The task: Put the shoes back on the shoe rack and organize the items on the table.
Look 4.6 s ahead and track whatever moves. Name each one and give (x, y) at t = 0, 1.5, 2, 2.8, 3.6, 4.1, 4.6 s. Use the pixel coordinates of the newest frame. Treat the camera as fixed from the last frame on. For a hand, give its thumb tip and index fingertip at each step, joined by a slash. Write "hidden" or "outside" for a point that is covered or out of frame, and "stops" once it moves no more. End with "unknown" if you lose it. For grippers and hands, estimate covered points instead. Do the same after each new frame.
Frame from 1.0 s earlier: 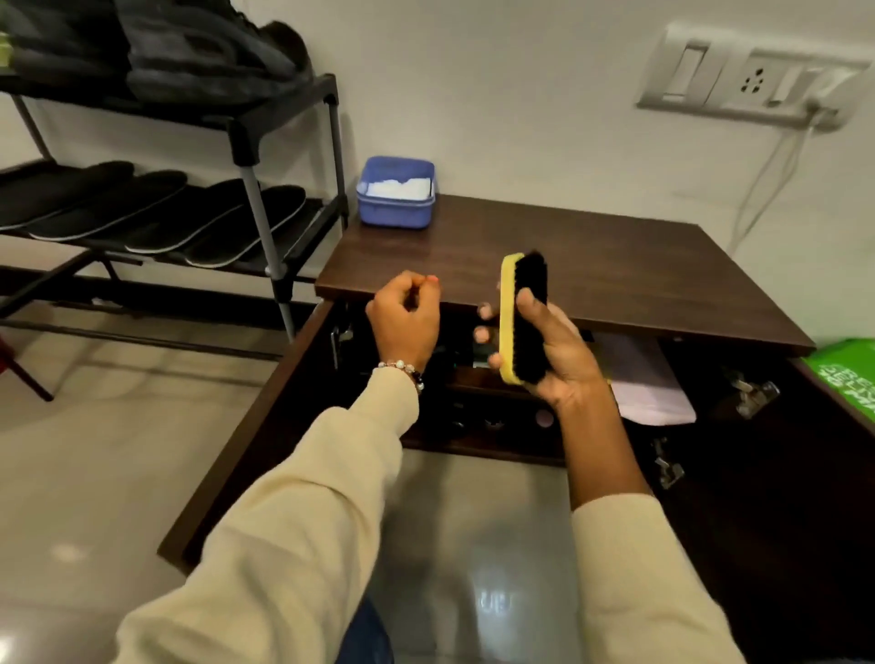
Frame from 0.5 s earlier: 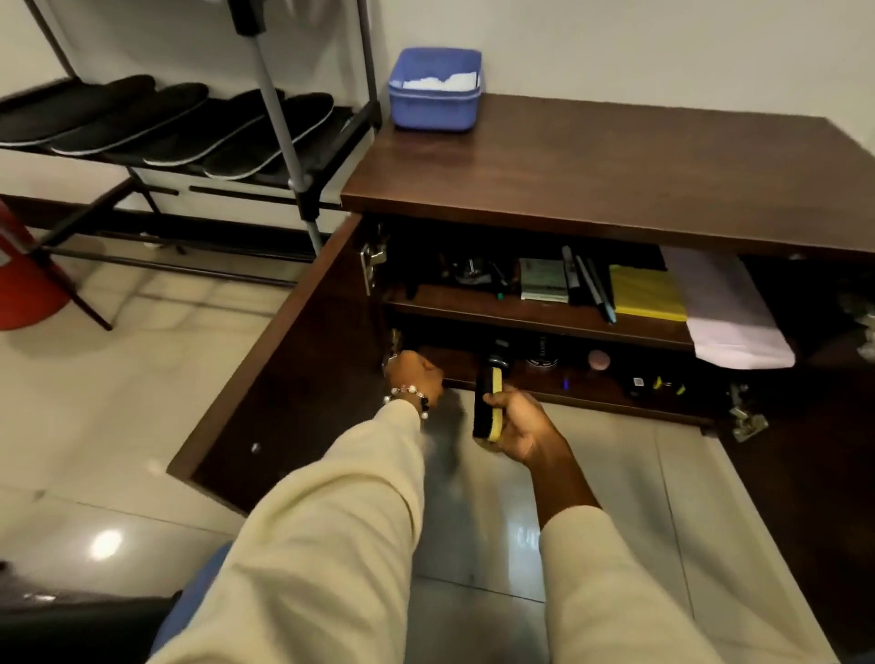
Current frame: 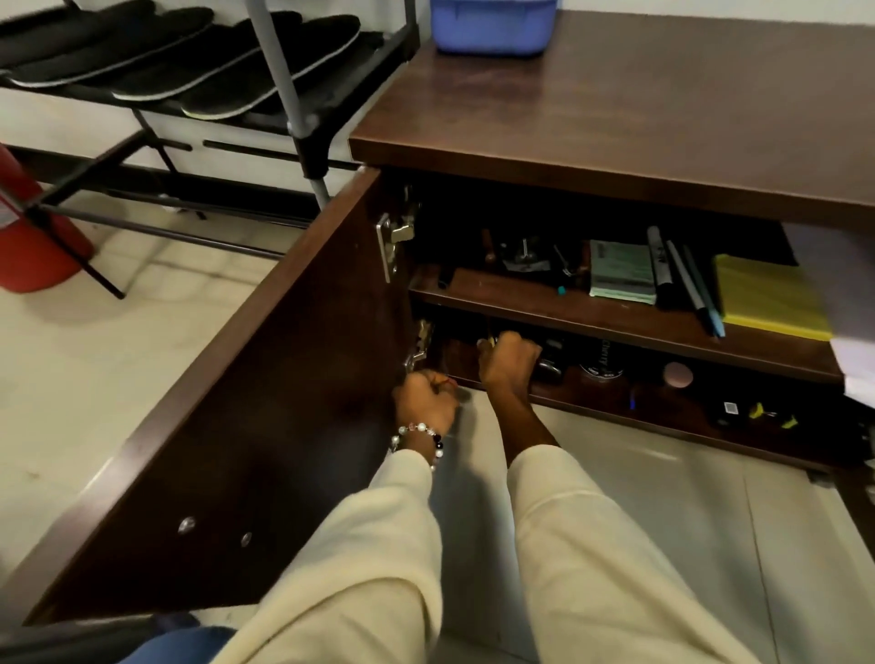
yellow shoe brush with black bristles: (492, 342) (443, 391) hidden hidden hidden hidden hidden
dark brown cabinet door: (253, 438) (221, 494) (370, 564) (507, 315) (546, 318) stops
left hand: (445, 390)/(457, 390) (322, 237)/(300, 208) (429, 263)/(387, 219) (489, 265)/(515, 220) outside outside (760, 317)/(864, 213)
right hand: (486, 337)/(496, 348) (375, 337)/(396, 338) (383, 420)/(422, 369) (661, 302)/(654, 266) outside outside outside

